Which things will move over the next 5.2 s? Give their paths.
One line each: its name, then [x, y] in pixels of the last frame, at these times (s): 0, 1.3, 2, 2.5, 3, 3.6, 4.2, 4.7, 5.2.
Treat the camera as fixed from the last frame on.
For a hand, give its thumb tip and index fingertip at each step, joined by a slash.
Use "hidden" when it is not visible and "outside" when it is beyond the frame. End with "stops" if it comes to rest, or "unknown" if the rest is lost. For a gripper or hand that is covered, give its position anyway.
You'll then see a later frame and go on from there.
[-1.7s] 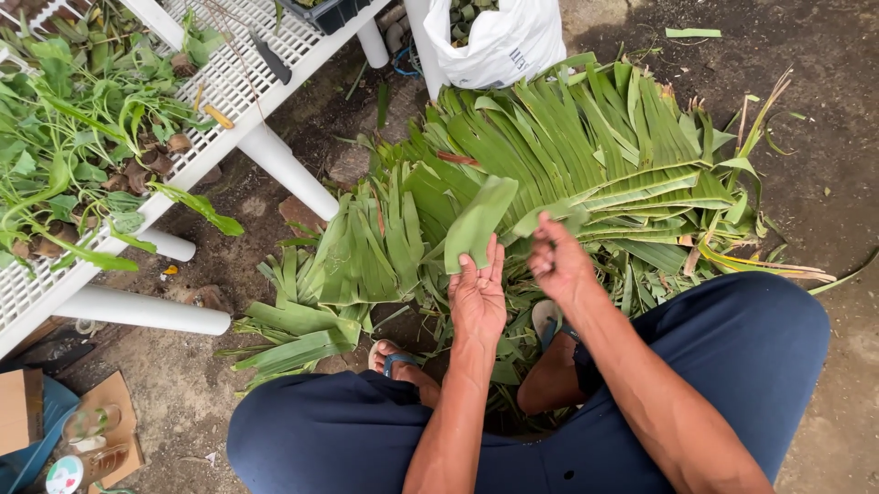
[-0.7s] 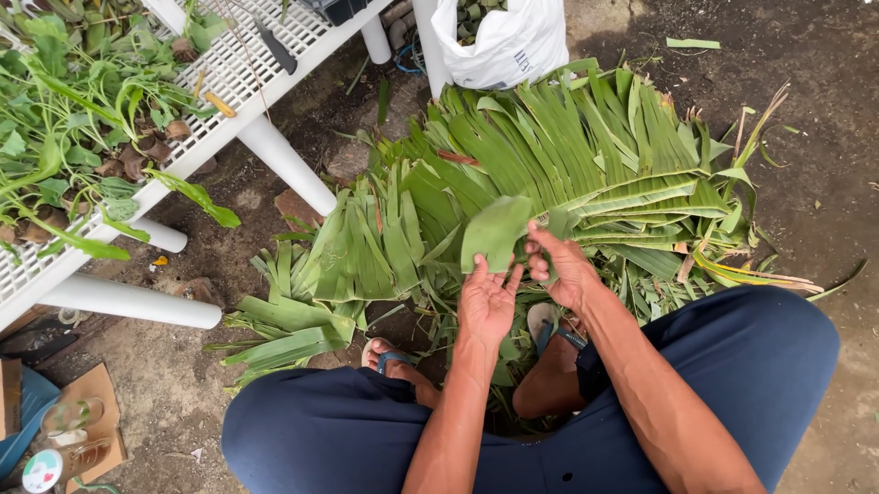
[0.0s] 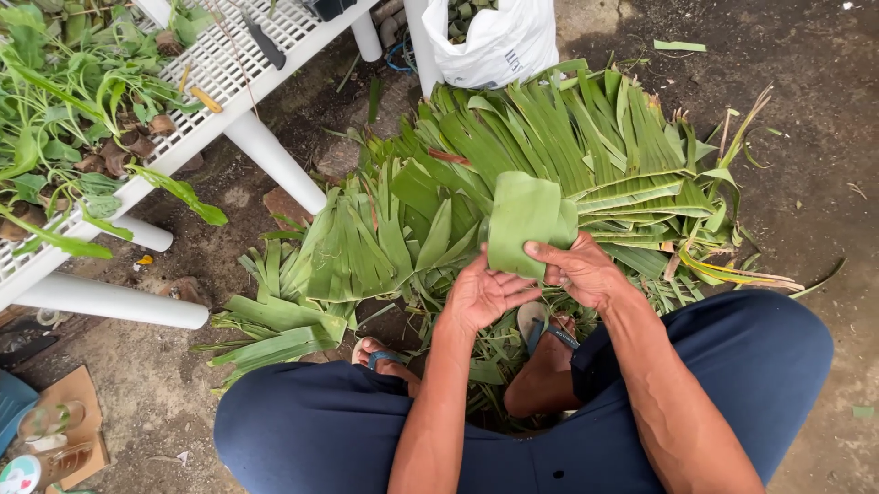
bunch of banana leaf strips: [563, 224] [553, 223] [543, 223] [535, 203] [535, 195] [529, 214] [523, 231] [529, 232] [535, 231]
broad banana leaf piece: [523, 224] [500, 227] [497, 228] [486, 209] [481, 219] [457, 232] [467, 255] [473, 250] [492, 252]
left hand: [474, 244]/[516, 265] [483, 263]/[474, 251] [483, 260]/[475, 248] [472, 251]/[462, 234] [469, 260]/[459, 247] [456, 262]/[445, 248] [486, 273]/[479, 261] [495, 268]/[484, 262] [507, 280]/[495, 269]
right hand: [530, 251]/[533, 239] [521, 247]/[526, 243] [518, 253]/[520, 252] [501, 235]/[504, 234] [509, 215]/[510, 214] [504, 245]/[492, 274] [498, 253]/[505, 247] [506, 246]/[511, 247] [511, 245]/[520, 246]

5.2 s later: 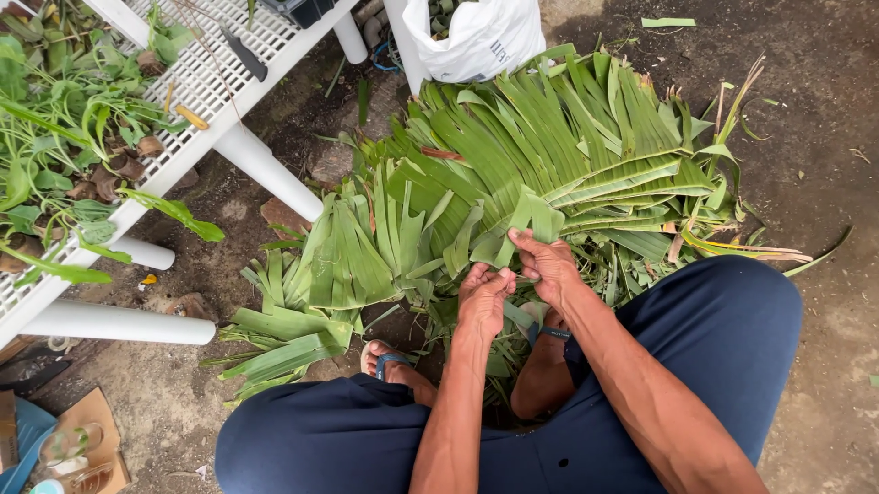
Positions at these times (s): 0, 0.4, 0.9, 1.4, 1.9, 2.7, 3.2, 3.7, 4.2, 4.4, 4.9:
bunch of banana leaf strips: [533, 220] [575, 218] [565, 213] [553, 207] [563, 198] [550, 204] [548, 203] [548, 205] [606, 207] [544, 225] [577, 213]
broad banana leaf piece: [492, 244] [482, 243] [487, 237] [515, 220] [525, 215] [519, 224] [519, 223] [516, 219] [486, 226] [494, 215] [497, 235]
left hand: [509, 271]/[497, 261] [501, 272]/[483, 255] [493, 259]/[479, 239] [480, 253]/[515, 265] [520, 250]/[517, 235] [514, 249]/[511, 240] [511, 246]/[511, 239] [511, 248]/[512, 245] [490, 243]/[493, 240] [496, 245]/[499, 240] [509, 252]/[501, 239]
right hand: [510, 235]/[519, 236] [566, 203]/[568, 207] [518, 239]/[510, 257] [527, 235]/[532, 232] [535, 232]/[540, 226] [529, 242]/[536, 238] [530, 241]/[533, 237] [525, 240]/[530, 238] [577, 197]/[568, 213] [524, 224]/[519, 251] [543, 219]/[554, 226]

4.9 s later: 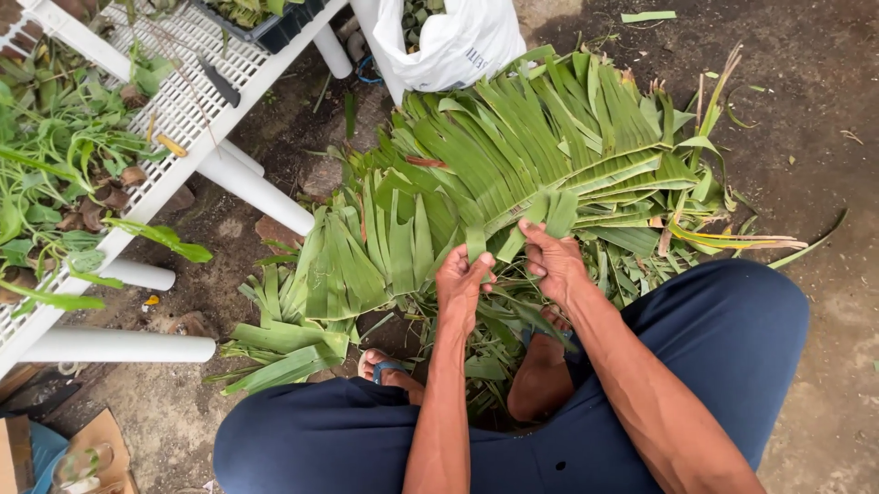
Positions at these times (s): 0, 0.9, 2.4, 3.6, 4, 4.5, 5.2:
bunch of banana leaf strips: [552, 215] [562, 216] [509, 225] [508, 222] [519, 205] [536, 230] [554, 209]
left hand: [488, 258]/[480, 245] [493, 264]/[470, 234] [487, 267]/[488, 264] [474, 264]/[478, 263] [478, 265]/[479, 260] [462, 260]/[462, 256] [457, 258]/[491, 288]
right hand: [520, 223]/[531, 229] [541, 219]/[536, 224] [515, 265]/[513, 259] [504, 263]/[501, 254] [514, 227]/[506, 212] [516, 228]/[512, 250] [520, 226]/[532, 234]

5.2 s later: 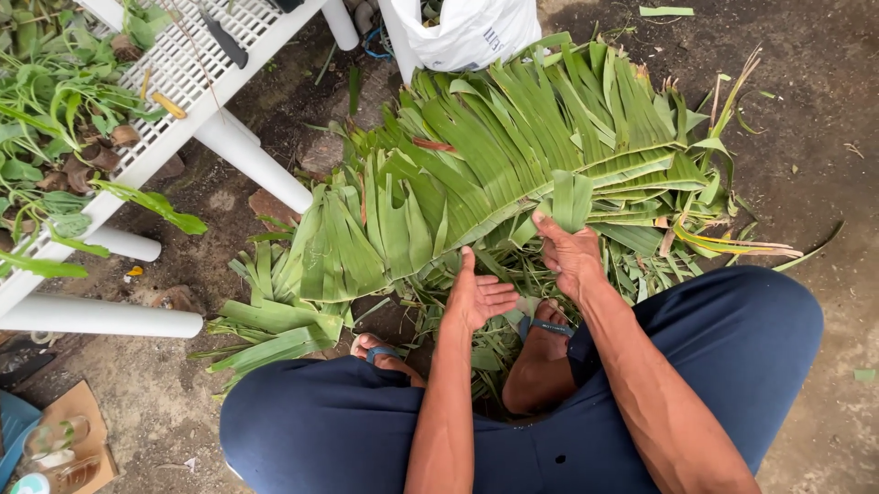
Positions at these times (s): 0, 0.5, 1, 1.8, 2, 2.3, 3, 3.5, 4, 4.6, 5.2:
bunch of banana leaf strips: [569, 203] [584, 209] [582, 174] [549, 169] [550, 167] [559, 165] [617, 168] [538, 202] [512, 207] [497, 257] [522, 229]
split banana leaf piece: hidden hidden hidden hidden hidden hidden [456, 240] [456, 240] [456, 240] [456, 240] [476, 224]
left hand: [463, 247]/[494, 279] [476, 246]/[484, 243] [488, 242]/[465, 242] [509, 239]/[504, 201] [510, 236]/[517, 228] [507, 240]/[514, 241] [542, 311]/[536, 295] [516, 248]/[512, 253] [503, 258]/[503, 269] [426, 297]/[436, 309] [451, 253]/[473, 246]
right hand: [532, 217]/[543, 226] [547, 225]/[556, 232] [546, 195]/[555, 204] [518, 203]/[527, 202] [519, 201]/[528, 202] [523, 191]/[534, 194] [579, 177]/[570, 188] [505, 224]/[511, 224] [493, 224]/[484, 238] [476, 277]/[486, 295] [490, 260]/[495, 260]

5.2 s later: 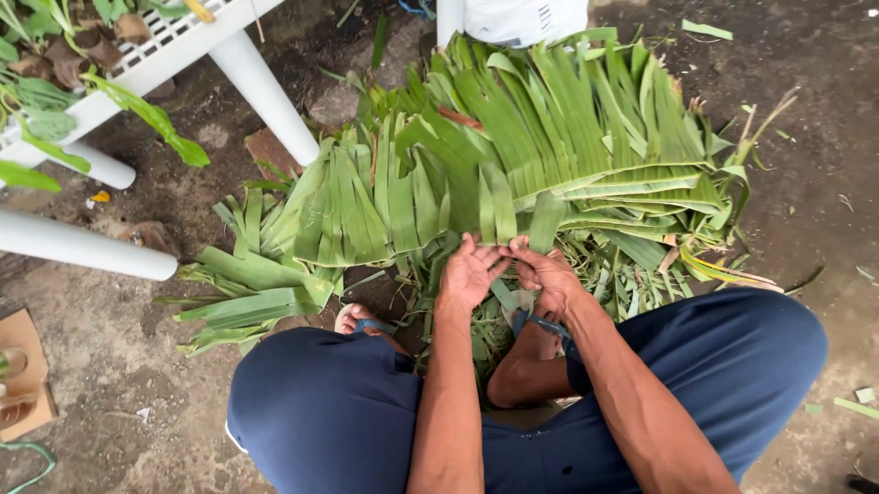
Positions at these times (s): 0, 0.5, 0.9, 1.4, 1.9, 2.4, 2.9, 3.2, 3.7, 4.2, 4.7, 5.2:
bunch of banana leaf strips: [545, 222] [548, 229] [559, 209] [546, 211] [579, 201] [573, 197] [621, 176] [758, 153] [568, 215] [598, 204] [569, 229] [575, 208]
split banana leaf piece: [492, 209] [489, 216] [499, 196] [475, 202] [499, 201] [501, 205] [489, 219] [473, 225] [488, 231] [480, 225] stops
left hand: [465, 234]/[486, 231] [460, 244]/[487, 247] [481, 224]/[498, 216] [485, 230]/[477, 240] [493, 241]/[475, 226] [490, 247]/[475, 234] [482, 252]/[470, 246] [470, 251]/[453, 265] [484, 256]/[476, 253] [506, 247]/[496, 234] stops
right hand: [507, 248]/[511, 249] [508, 245]/[514, 250] [515, 240]/[520, 239] [501, 240]/[504, 233] [538, 216]/[533, 217] [520, 230]/[528, 220] [575, 184]/[587, 183] [679, 155]/[690, 150] [524, 224]/[528, 241] [560, 208]/[567, 221] [560, 209]/[559, 214] [547, 228]/[536, 240]

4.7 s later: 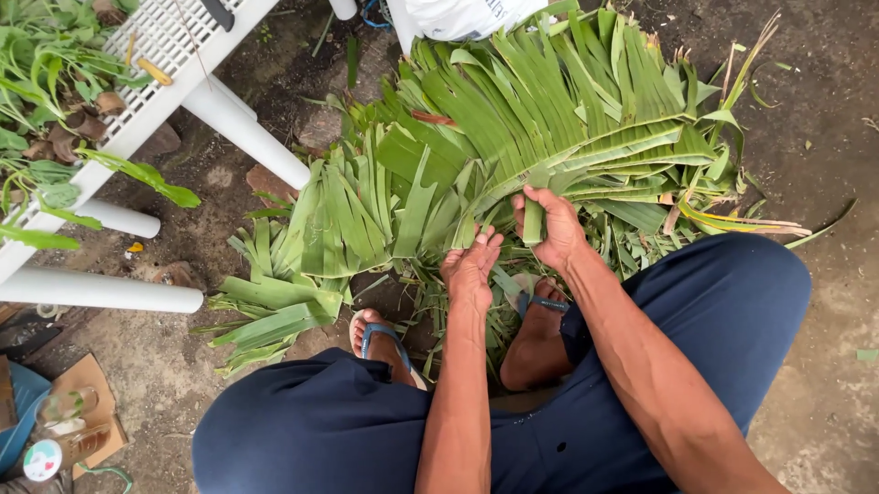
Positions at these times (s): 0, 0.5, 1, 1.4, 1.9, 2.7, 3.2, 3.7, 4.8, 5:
bunch of banana leaf strips: [536, 203] [543, 182] [527, 194] [546, 177] [546, 167] [588, 154] [594, 155] [549, 178] stops
left hand: [487, 236]/[479, 226] [487, 231]/[480, 221] [470, 225]/[474, 218] [469, 229]/[471, 224] [484, 235]/[477, 226] [491, 238]/[481, 228] [479, 237]/[469, 233] [470, 231]/[479, 223] stops
right hand: [523, 186]/[525, 191] [520, 207]/[512, 220] [509, 237]/[512, 239] [516, 199]/[515, 212] [503, 207]/[512, 198] [550, 147]/[561, 160] [555, 173]/[552, 191] [509, 210]/[515, 212] [507, 202]/[502, 196] [513, 198]/[508, 198]

